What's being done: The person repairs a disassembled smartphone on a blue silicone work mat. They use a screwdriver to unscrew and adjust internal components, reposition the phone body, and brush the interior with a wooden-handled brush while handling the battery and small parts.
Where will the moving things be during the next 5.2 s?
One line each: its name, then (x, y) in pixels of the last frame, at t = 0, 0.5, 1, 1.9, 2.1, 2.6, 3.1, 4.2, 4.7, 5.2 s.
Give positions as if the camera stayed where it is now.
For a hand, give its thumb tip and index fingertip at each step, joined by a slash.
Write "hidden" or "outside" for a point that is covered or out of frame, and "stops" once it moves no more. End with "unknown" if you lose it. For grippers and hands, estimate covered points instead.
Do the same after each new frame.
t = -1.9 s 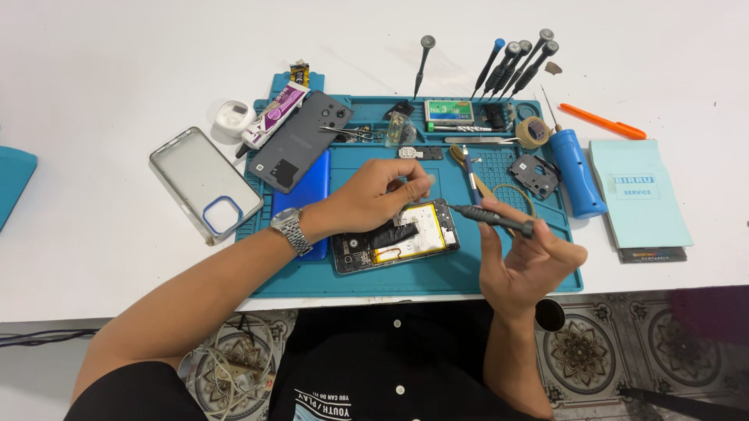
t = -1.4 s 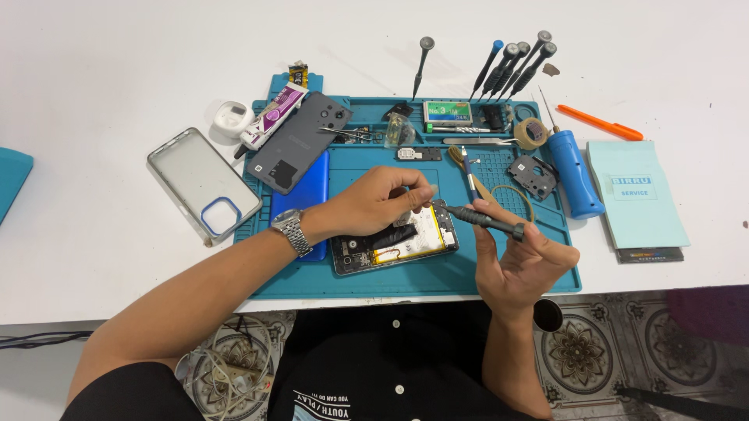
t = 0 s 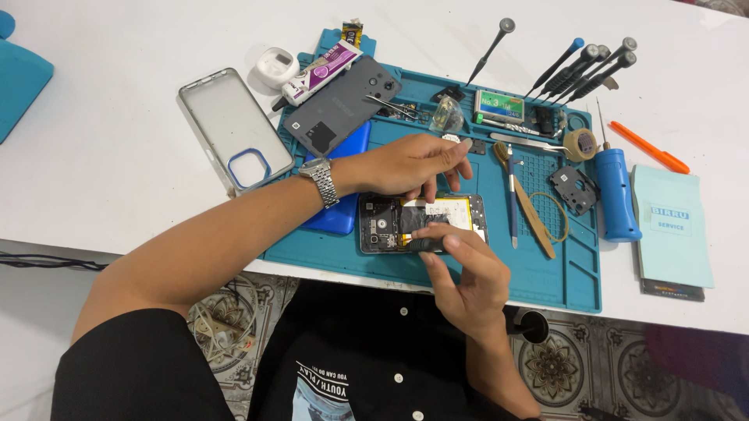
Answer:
dark grey precision screwdriver: (426, 244) (514, 233) (547, 265) outside outside hidden hidden hidden hidden hidden
left hand: (481, 145)/(475, 185) (568, 104)/(540, 159) (621, 98)/(588, 145) outside outside outside outside unknown
right hand: (408, 239)/(437, 209) (501, 250)/(558, 220) (518, 283)/(588, 254) unknown

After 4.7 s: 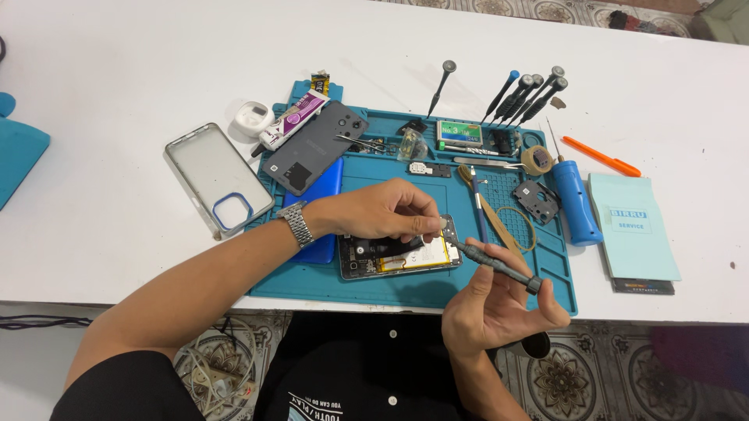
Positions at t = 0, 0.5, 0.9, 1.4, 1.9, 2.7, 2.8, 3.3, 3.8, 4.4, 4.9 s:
dark grey precision screwdriver: (494, 264) (470, 260) (460, 255) (444, 253) (396, 262) (261, 286) (255, 293) (313, 266) (304, 269) (294, 272) (294, 273)
left hand: (438, 229)/(430, 244) (418, 226)/(412, 243) (414, 229)/(408, 242) (409, 237)/(401, 246) (385, 223)/(382, 249) (306, 233)/(324, 259) (308, 233)/(324, 258) (363, 212)/(371, 239) stops
right hand: (486, 263)/(534, 280) (463, 260)/(506, 277) (453, 255)/(491, 269) (436, 255)/(471, 260) (390, 268)/(424, 260) (262, 297)/(264, 282) (259, 300)/(259, 285) (314, 276)/(320, 259) (308, 279)/(308, 264) (298, 283)/(291, 260) (297, 289)/(294, 267)

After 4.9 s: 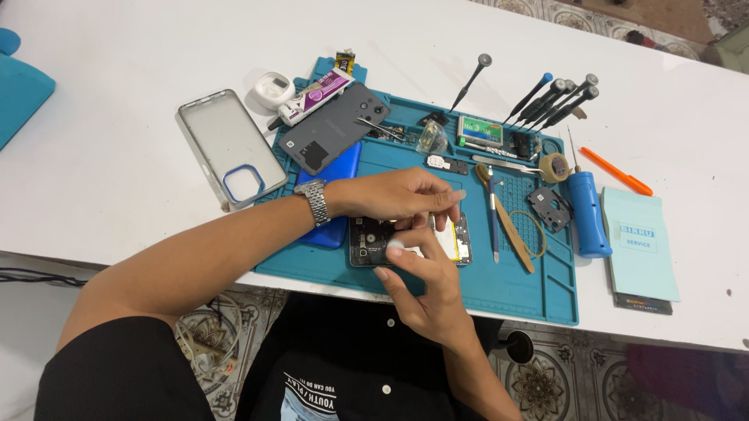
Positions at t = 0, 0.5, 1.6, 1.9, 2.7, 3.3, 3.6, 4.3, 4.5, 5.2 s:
dark grey precision screwdriver: (382, 254) (392, 282) (387, 268) (392, 268) (391, 267) (493, 261) (563, 261) (582, 251) (568, 248) (549, 247)
left hand: (458, 196)/(447, 227) (441, 199)/(434, 191) (432, 196)/(417, 184) (436, 196)/(423, 184) (441, 198)/(426, 184) (476, 197)/(460, 196) (513, 180)/(486, 207) (529, 191)/(494, 212) (517, 196)/(484, 218) (501, 199)/(465, 222)
right hand: (376, 272)/(392, 246) (393, 296)/(405, 281) (379, 278)/(403, 255) (386, 279)/(409, 256) (387, 279)/(408, 255) (483, 268)/(543, 266) (553, 264)/(625, 282) (570, 256)/(636, 277) (563, 256)/(624, 275) (543, 254)/(597, 273)

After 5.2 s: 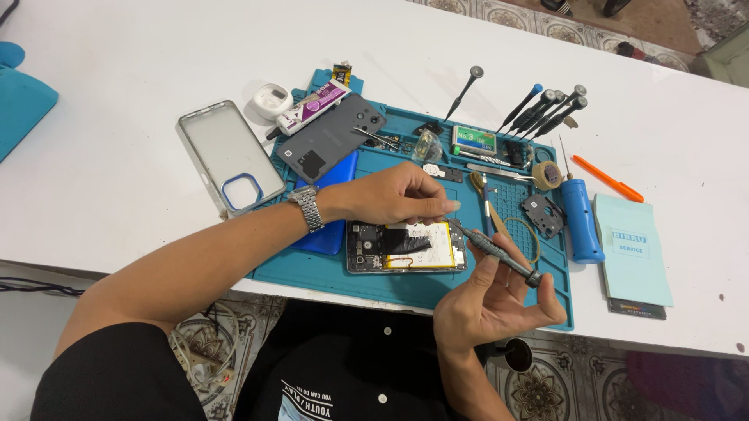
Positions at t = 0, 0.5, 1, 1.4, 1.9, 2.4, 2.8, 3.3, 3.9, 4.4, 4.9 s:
dark grey precision screwdriver: (496, 251) (497, 257) (498, 267) (500, 263) (468, 249) (366, 268) (345, 276) (340, 274) (325, 291) (378, 300) (374, 283)
left hand: (452, 208)/(425, 229) (453, 215)/(424, 234) (453, 224)/(422, 243) (455, 221)/(424, 240) (449, 222)/(421, 242) (420, 204)/(412, 239) (407, 209)/(399, 245) (407, 207)/(399, 241) (403, 204)/(399, 236) (433, 223)/(430, 216) (424, 219)/(417, 211)
right hand: (492, 258)/(535, 274) (491, 262)/(534, 278) (492, 273)/(537, 289) (493, 268)/(536, 285) (464, 255)/(507, 257) (368, 274)/(397, 259) (348, 283)/(372, 271) (344, 282)/(364, 269) (325, 300)/(333, 289) (378, 310)/(402, 304) (372, 291)/(395, 275)

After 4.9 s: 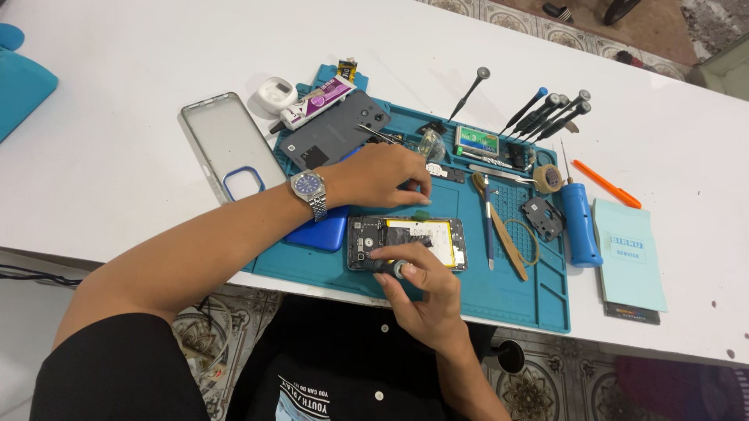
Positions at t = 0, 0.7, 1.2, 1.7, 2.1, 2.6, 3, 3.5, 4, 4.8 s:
dark grey precision screwdriver: (382, 267) (350, 252) (338, 251) (323, 267) (331, 264) (443, 239) (442, 222) (442, 224) (442, 225) (330, 211)
left hand: (431, 208)/(424, 199) (409, 197)/(404, 188) (421, 178)/(412, 174) (410, 181)/(397, 176) (410, 179)/(398, 177) (412, 158)/(397, 179) (410, 167)/(402, 188) (413, 170)/(401, 190) (410, 170)/(398, 191) (344, 76)/(359, 123)
right hand: (378, 276)/(405, 257) (338, 262)/(365, 245) (318, 277)/(342, 248) (315, 282)/(319, 266) (319, 274)/(330, 261) (435, 233)/(455, 223) (439, 230)/(452, 225) (439, 230)/(453, 228) (439, 229)/(452, 228) (336, 209)/(362, 196)

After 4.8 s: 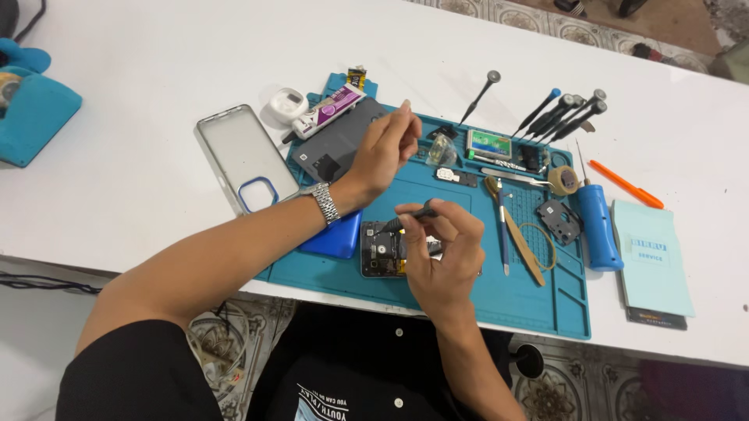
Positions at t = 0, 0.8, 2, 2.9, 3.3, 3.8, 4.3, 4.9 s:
dark grey precision screwdriver: (404, 220) (378, 219) (373, 221) (362, 225) (356, 225) stops
left hand: (412, 93)/(422, 135) (400, 101)/(412, 145) (401, 101)/(415, 148) stops
right hand: (407, 217)/(436, 205) (378, 217)/(399, 206) (366, 228)/(386, 204) (358, 236)/(369, 213) (355, 237)/(359, 212) (359, 234)/(366, 206) (351, 239)/(360, 206) (344, 246)/(359, 210)

